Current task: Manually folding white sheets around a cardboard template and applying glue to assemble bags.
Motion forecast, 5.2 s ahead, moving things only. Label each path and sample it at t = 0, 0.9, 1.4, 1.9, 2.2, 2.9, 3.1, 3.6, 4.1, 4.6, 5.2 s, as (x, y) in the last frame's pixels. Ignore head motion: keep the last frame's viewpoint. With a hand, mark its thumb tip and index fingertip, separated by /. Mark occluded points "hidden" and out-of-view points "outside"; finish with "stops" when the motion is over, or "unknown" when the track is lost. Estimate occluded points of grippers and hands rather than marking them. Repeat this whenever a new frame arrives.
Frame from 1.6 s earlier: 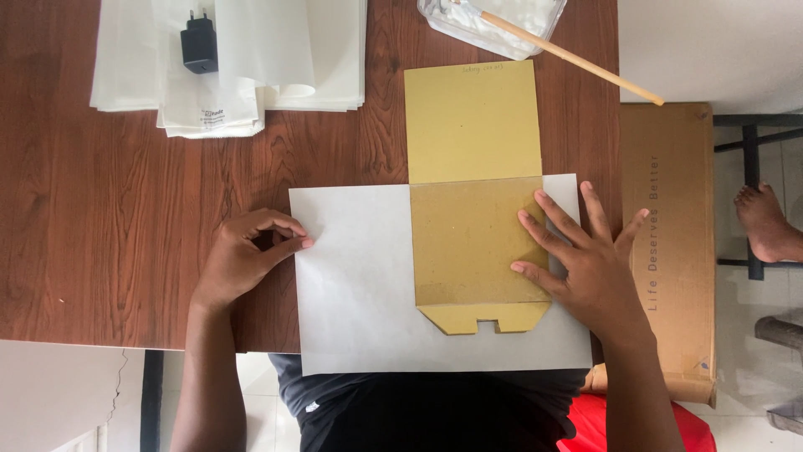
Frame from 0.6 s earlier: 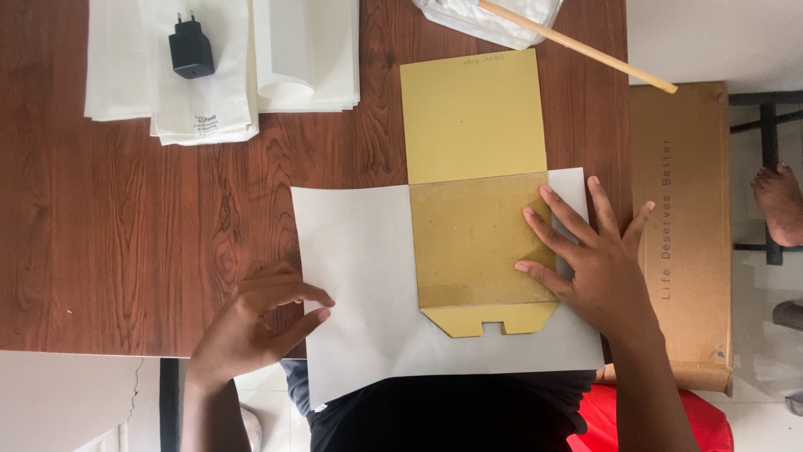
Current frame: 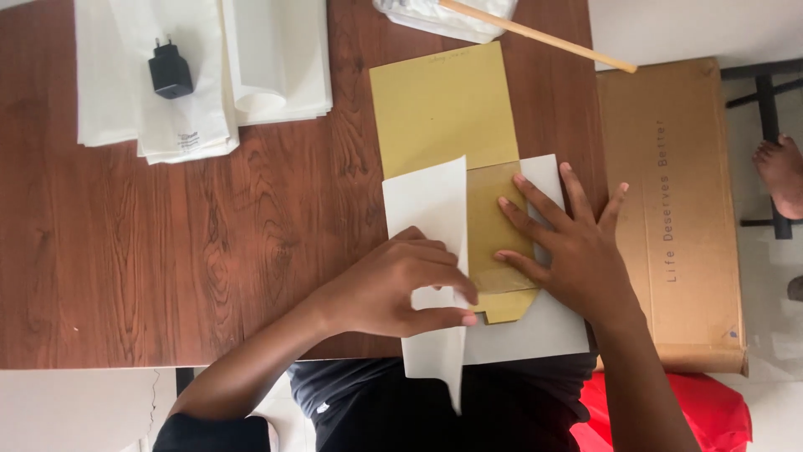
white paper sheet: (433, 232) (472, 240) (482, 272) (479, 273) (478, 279) (447, 294) stops
yellow cardboard template: (454, 146) (454, 146) (454, 146) (454, 146) (454, 146) (454, 146) (454, 146) (454, 146) (440, 150) (434, 151) (427, 147)
left hand: (476, 324)/(472, 310) (480, 299)/(518, 278) (486, 306)/(503, 240) (488, 309)/(507, 241) (486, 312)/(507, 242) (447, 332)/(475, 263) (450, 327)/(472, 262) (453, 325)/(472, 257) (447, 331)/(471, 265) (451, 331)/(475, 259) (454, 321)/(477, 254)
right hand: (500, 256)/(499, 204) (517, 249)/(505, 210) (525, 232)/(515, 183) (531, 223)/(516, 185) (529, 220)/(527, 179) (397, 155)/(378, 111) (392, 154)/(371, 105) (388, 138)/(372, 89) (365, 107)/(392, 75) (352, 80)/(392, 59) (354, 76)/(391, 56)

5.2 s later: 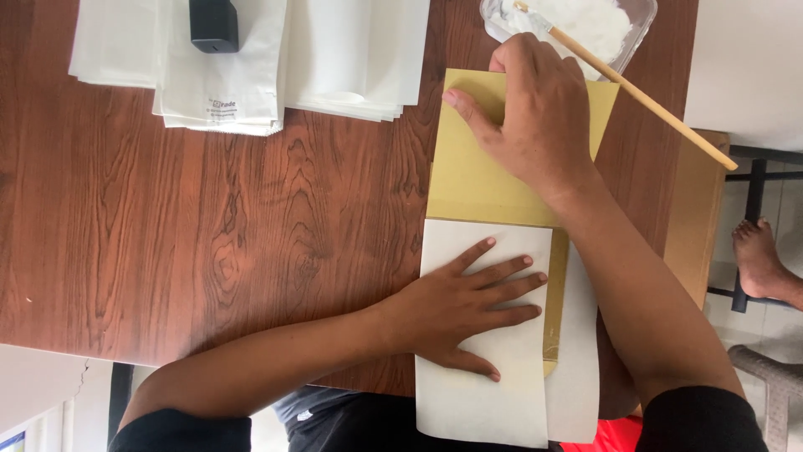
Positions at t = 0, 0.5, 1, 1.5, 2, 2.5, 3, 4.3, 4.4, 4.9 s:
white paper sheet: (499, 344) (502, 339) (507, 344) (505, 345) (504, 345) (515, 343) (521, 341) (513, 335) stops
yellow cardboard template: (487, 173) (484, 175) (487, 177) (531, 185) stops
left hand: (499, 378)/(535, 310) (502, 367)/(537, 304) (500, 383)/(541, 313) (499, 387)/(544, 313) (499, 388)/(548, 301) (510, 392)/(553, 299) (521, 376)/(554, 301) (526, 369)/(566, 287) (526, 374)/(568, 288) (528, 381)/(570, 264)
right hand: (452, 88)/(505, 79) (450, 98)/(487, 84) (446, 101)/(484, 94) (469, 103)/(480, 93) (555, 324)/(560, 291) (589, 380)/(606, 357) (594, 361)/(595, 346) (580, 313)/(581, 307) (574, 312)/(578, 305) (560, 308)/(569, 302)

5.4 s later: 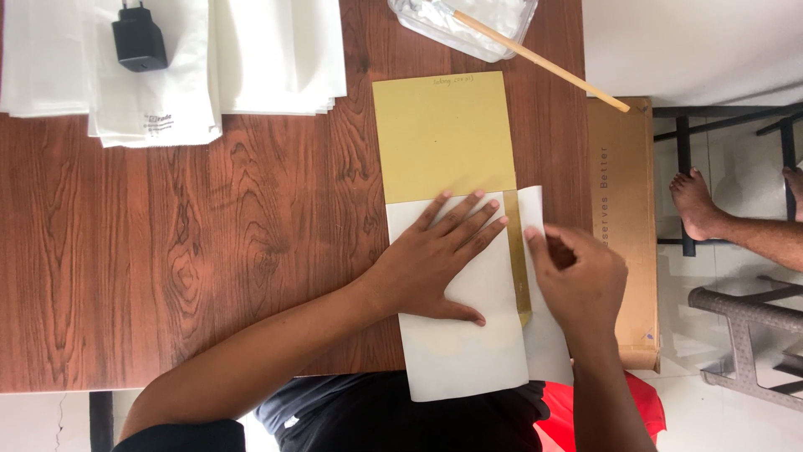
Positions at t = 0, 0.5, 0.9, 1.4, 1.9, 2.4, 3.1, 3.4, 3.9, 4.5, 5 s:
white paper sheet: (474, 289) (476, 288) (471, 287) (471, 286) (449, 271) (420, 286) (403, 283) (404, 258) (400, 277) stops
left hand: (486, 328)/(507, 221) (485, 326)/(504, 227) (487, 325)/(499, 216) (487, 328)/(502, 220) (472, 306)/(486, 207) (451, 269)/(449, 203) (428, 268)/(429, 202) (424, 275)/(431, 205) (423, 240)/(436, 182) (422, 245)/(439, 174) (425, 246)/(441, 174)
right hand: (533, 231)/(538, 231) (543, 207)/(544, 217) (512, 213)/(515, 213) (523, 261)/(514, 230) (483, 384)/(501, 317) (469, 366)/(470, 317) (452, 306)/(455, 242) (446, 281)/(444, 223) (446, 273)/(440, 223) (452, 269)/(440, 226) (443, 276)/(435, 229)

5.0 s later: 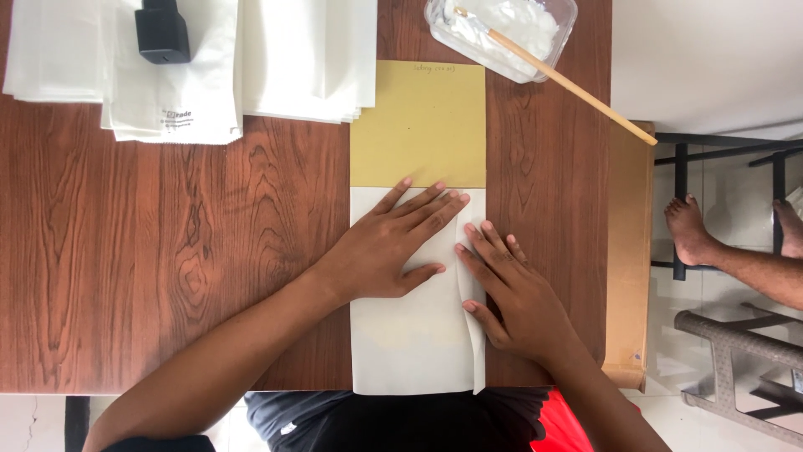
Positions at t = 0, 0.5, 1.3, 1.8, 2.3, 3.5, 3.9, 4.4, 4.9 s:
left hand: (444, 268)/(468, 198) (440, 271)/(468, 211) (443, 261)/(470, 220) (450, 261)/(470, 219) (450, 263)/(467, 221) (436, 252)/(460, 220) (438, 250)/(459, 218) (447, 318)/(462, 216) (444, 267)/(462, 222)
right hand: (460, 299)/(454, 251) (457, 302)/(449, 248) (456, 323)/(475, 287) (460, 429)/(459, 357) outside/(455, 410) (459, 374)/(450, 277) outside/(438, 340) outside/(435, 395) (456, 385)/(450, 289)

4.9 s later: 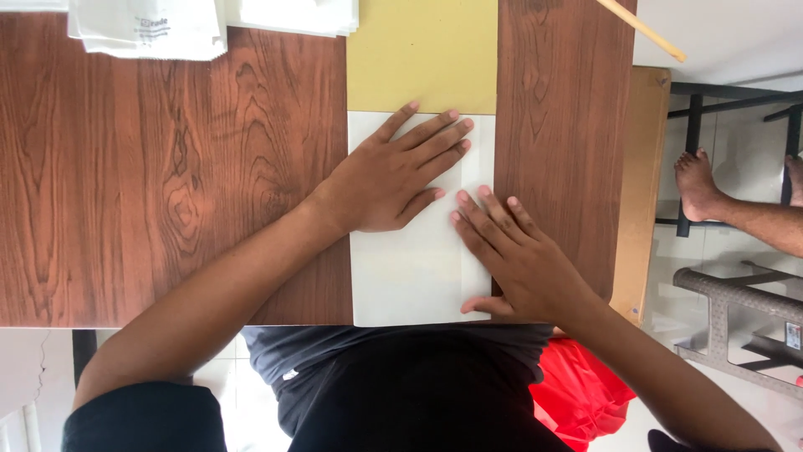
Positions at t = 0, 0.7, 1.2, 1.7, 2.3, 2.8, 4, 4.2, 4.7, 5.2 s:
left hand: (448, 193)/(468, 145) (442, 189)/(465, 142) (444, 188)/(469, 143) (439, 191)/(467, 145) (439, 191)/(464, 142) (442, 186)/(462, 142) (421, 167)/(459, 145) (423, 169)/(460, 145) (423, 173)/(460, 150) (416, 181)/(446, 160)
right hand: (458, 315)/(453, 219) (459, 424)/(453, 313) (453, 312)/(488, 231) (447, 215)/(495, 137) (455, 285)/(489, 206) (462, 372)/(474, 310) (456, 407)/(443, 340) (483, 419)/(450, 352) (451, 179)/(462, 83) (421, 204)/(436, 109)

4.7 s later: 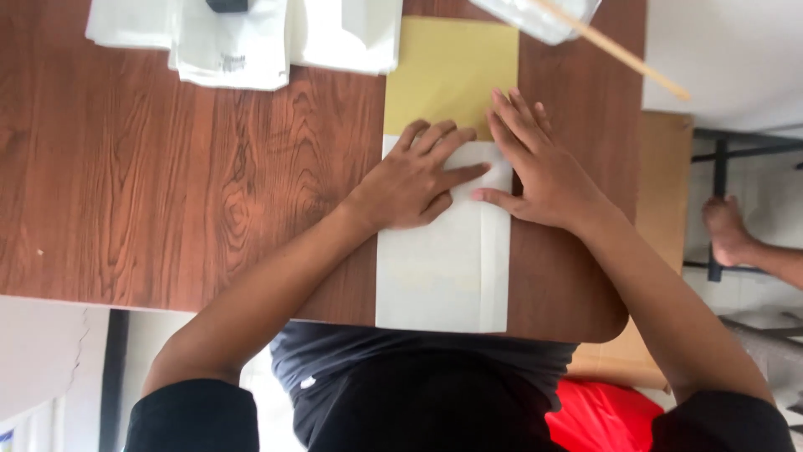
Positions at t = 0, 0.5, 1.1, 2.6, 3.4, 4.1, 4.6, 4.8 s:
left hand: (448, 191)/(482, 172) (441, 198)/(468, 181) (385, 376)/(406, 268) (387, 405)/(428, 298) (472, 196)/(479, 171) stops
right hand: (472, 198)/(485, 114) (444, 218)/(462, 136) (441, 223)/(454, 138) (444, 218)/(452, 140) (470, 201)/(467, 134) (506, 170)/(507, 149) stops

